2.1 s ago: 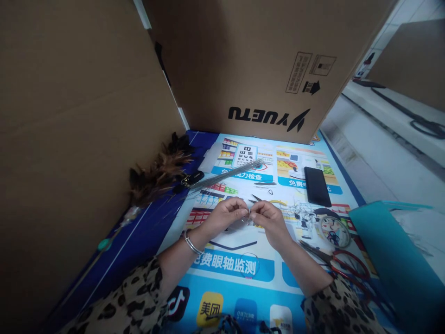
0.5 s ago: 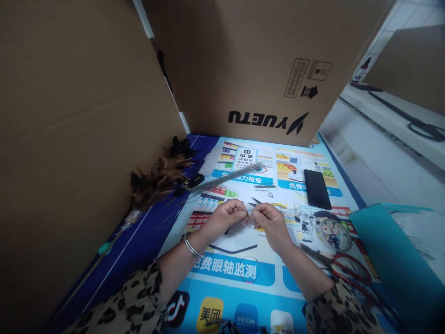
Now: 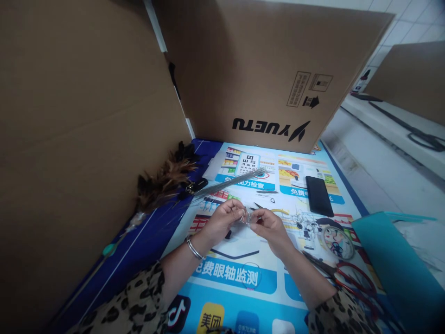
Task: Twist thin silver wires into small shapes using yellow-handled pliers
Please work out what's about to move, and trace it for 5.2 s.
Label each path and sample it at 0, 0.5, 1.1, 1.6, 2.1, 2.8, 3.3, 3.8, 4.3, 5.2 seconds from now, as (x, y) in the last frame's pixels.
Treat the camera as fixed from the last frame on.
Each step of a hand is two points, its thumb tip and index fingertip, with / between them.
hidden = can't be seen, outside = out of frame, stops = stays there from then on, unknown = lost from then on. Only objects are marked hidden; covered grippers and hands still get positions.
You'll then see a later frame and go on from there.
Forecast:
right hand: (253, 226)/(254, 218) (256, 220)/(257, 217) (254, 222)/(252, 212) (252, 222)/(253, 222) (252, 223)/(253, 214) (251, 223)/(254, 214) (251, 224)/(251, 214) (254, 222)/(255, 218) (258, 218)/(260, 215) (259, 217)/(261, 215)

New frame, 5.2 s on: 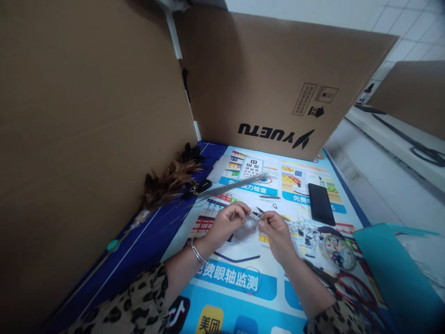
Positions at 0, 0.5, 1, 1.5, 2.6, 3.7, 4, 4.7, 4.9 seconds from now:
small coil of thin silver wire: (252, 220) (253, 221) (255, 219) (252, 221) (252, 228) (253, 229) (252, 227) stops
left hand: (247, 219)/(245, 220) (250, 219)/(248, 218) (249, 217)/(249, 216) (248, 214)/(248, 215) (249, 215)/(249, 219) (255, 226)/(253, 220) (254, 228)/(254, 221) (251, 223)/(253, 223) (250, 221)/(251, 221)
right hand: (262, 222)/(264, 220) (261, 222)/(262, 220) (261, 222)/(261, 219) (257, 226)/(263, 209) (258, 228)/(258, 225) (260, 226)/(259, 221) (260, 228)/(256, 220) (254, 229)/(254, 222) (252, 232)/(254, 222)

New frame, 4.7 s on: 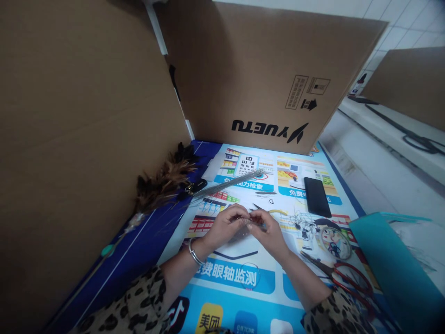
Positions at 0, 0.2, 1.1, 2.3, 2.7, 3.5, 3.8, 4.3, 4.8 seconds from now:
small coil of thin silver wire: (248, 222) (248, 222) (249, 221) (250, 220) (250, 218) (251, 216) (252, 213) (247, 216) (243, 224)
left hand: (247, 219)/(249, 220) (246, 217)/(247, 217) (247, 219)/(248, 217) (245, 223)/(250, 215) (244, 220)/(250, 216) (245, 219)/(251, 215) (246, 221)/(250, 218) (239, 209)/(241, 212) (243, 216)/(245, 216)
right hand: (251, 225)/(250, 218) (248, 228)/(250, 218) (252, 226)/(257, 216) (256, 221)/(258, 220) (256, 221)/(258, 219) (256, 221)/(255, 219) (258, 217)/(261, 209) (257, 217)/(257, 218) (250, 222)/(248, 225)

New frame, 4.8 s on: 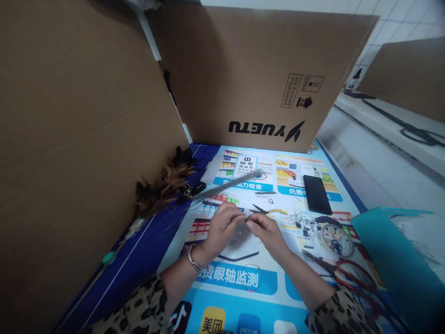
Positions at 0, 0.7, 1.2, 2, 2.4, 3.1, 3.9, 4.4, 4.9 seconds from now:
small coil of thin silver wire: (243, 225) (250, 220) (249, 221) (244, 220) (246, 217) (249, 219) (248, 218) (250, 217) (247, 224)
right hand: (250, 223)/(248, 226) (256, 221)/(254, 224) (256, 221)/(254, 220) (251, 227)/(245, 224) (253, 223)/(250, 222) (256, 220)/(254, 219) (252, 224)/(252, 217) (259, 218)/(255, 211) (253, 222)/(249, 220)

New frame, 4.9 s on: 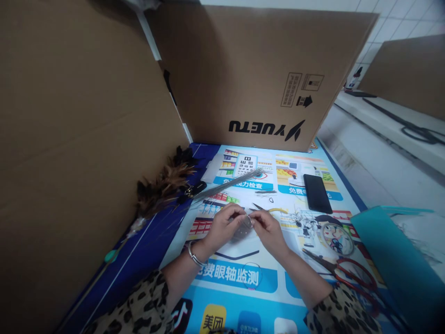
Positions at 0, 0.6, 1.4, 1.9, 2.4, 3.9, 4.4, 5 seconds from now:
right hand: (253, 220)/(249, 219) (253, 219)/(253, 217) (255, 217)/(254, 218) (262, 214)/(262, 212) (260, 215)/(261, 212) (260, 216)/(257, 213) (262, 214)/(260, 212) (253, 219)/(254, 217)

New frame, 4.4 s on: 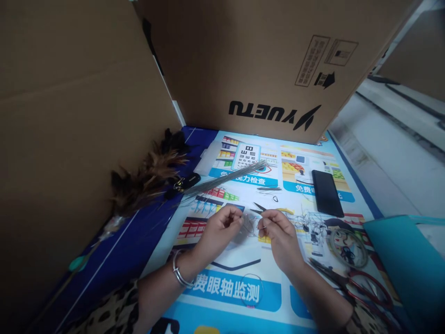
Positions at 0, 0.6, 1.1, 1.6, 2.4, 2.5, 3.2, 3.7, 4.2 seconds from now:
right hand: (267, 219)/(264, 216) (256, 224)/(257, 221) stops

